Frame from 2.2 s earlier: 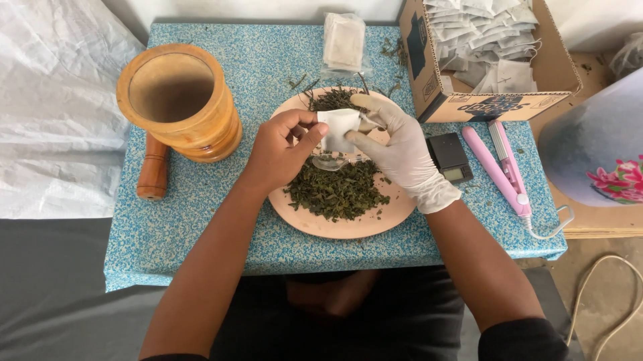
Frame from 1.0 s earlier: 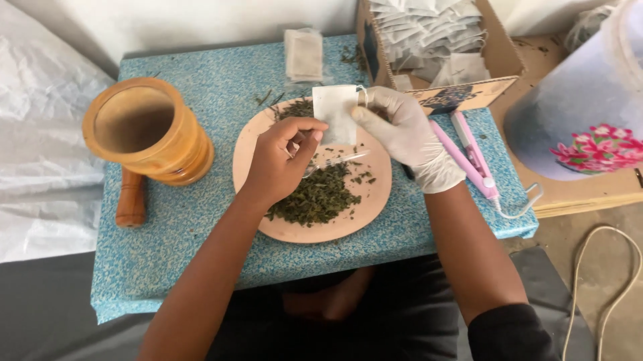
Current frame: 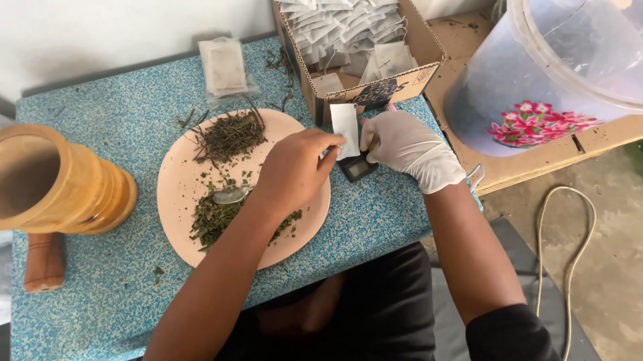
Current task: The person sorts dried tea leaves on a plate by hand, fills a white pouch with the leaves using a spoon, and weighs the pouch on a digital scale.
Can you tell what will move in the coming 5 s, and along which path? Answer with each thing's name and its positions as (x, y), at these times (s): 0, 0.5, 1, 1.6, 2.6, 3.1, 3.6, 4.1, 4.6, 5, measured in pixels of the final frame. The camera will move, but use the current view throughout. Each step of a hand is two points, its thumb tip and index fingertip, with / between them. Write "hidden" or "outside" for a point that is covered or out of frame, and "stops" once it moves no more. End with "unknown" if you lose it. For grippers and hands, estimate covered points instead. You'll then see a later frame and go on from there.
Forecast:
left hand: (334, 149)/(340, 138) (339, 153)/(349, 140) (333, 158)/(353, 144) (339, 161)/(350, 149) (341, 170)/(345, 157) (343, 177)/(344, 157) (337, 193)/(344, 172) (330, 204)/(340, 177) (331, 191)/(344, 163) (331, 186)/(340, 174)
right hand: (366, 159)/(360, 150) (376, 135)/(368, 123) (365, 139)/(371, 124) (363, 136)/(361, 132) (357, 145)/(355, 138) (369, 136)/(363, 128) (368, 137)/(361, 129) (366, 136)/(360, 128) (361, 141)/(357, 133) (361, 141)/(357, 133)

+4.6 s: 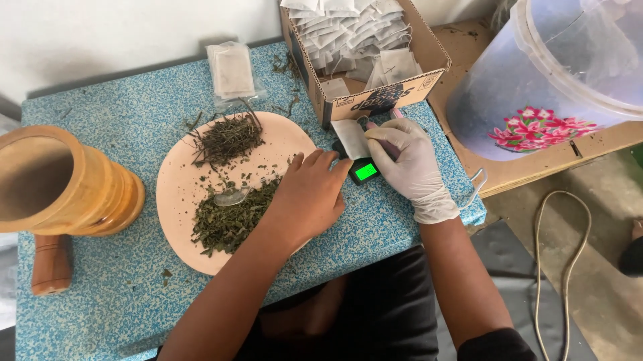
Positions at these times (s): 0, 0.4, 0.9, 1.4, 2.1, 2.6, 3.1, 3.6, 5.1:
white tea pouch: (352, 139) (352, 142) (351, 142) (353, 140) (262, 139) (249, 143) (235, 152) (224, 150) (232, 155)
clear plastic spoon: (241, 195) (241, 195) (241, 195) (241, 195) (241, 195) (241, 195) (241, 195) (232, 189) (252, 125)
left hand: (336, 191)/(349, 163) (336, 186)/(345, 174) (337, 188)/(348, 170) (334, 178)/(339, 161) (243, 140)/(253, 149) (236, 154)/(241, 147) (217, 156)/(225, 152) (210, 153)/(215, 149) (217, 153)/(225, 151)
right hand: (368, 141)/(364, 133) (368, 141)/(364, 133) (366, 143)/(363, 135) (362, 152)/(356, 141) (284, 134)/(285, 99) (238, 163)/(232, 143) (270, 168)/(253, 159) (270, 177)/(265, 163) (285, 106)/(293, 96)

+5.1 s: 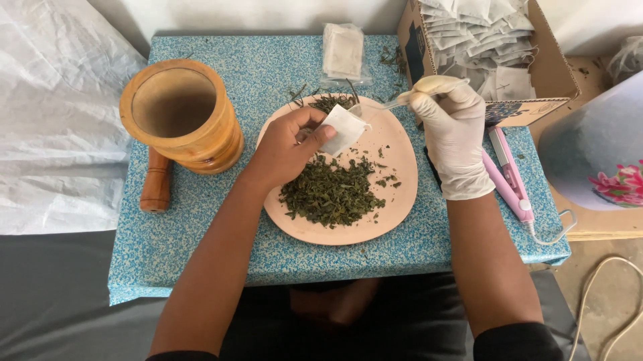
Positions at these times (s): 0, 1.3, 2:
left hand: (331, 125)/(333, 125) (323, 117)/(329, 110) (333, 144)/(332, 104)
right hand: (411, 96)/(420, 89) (386, 105)/(396, 97) (403, 90)/(415, 79)

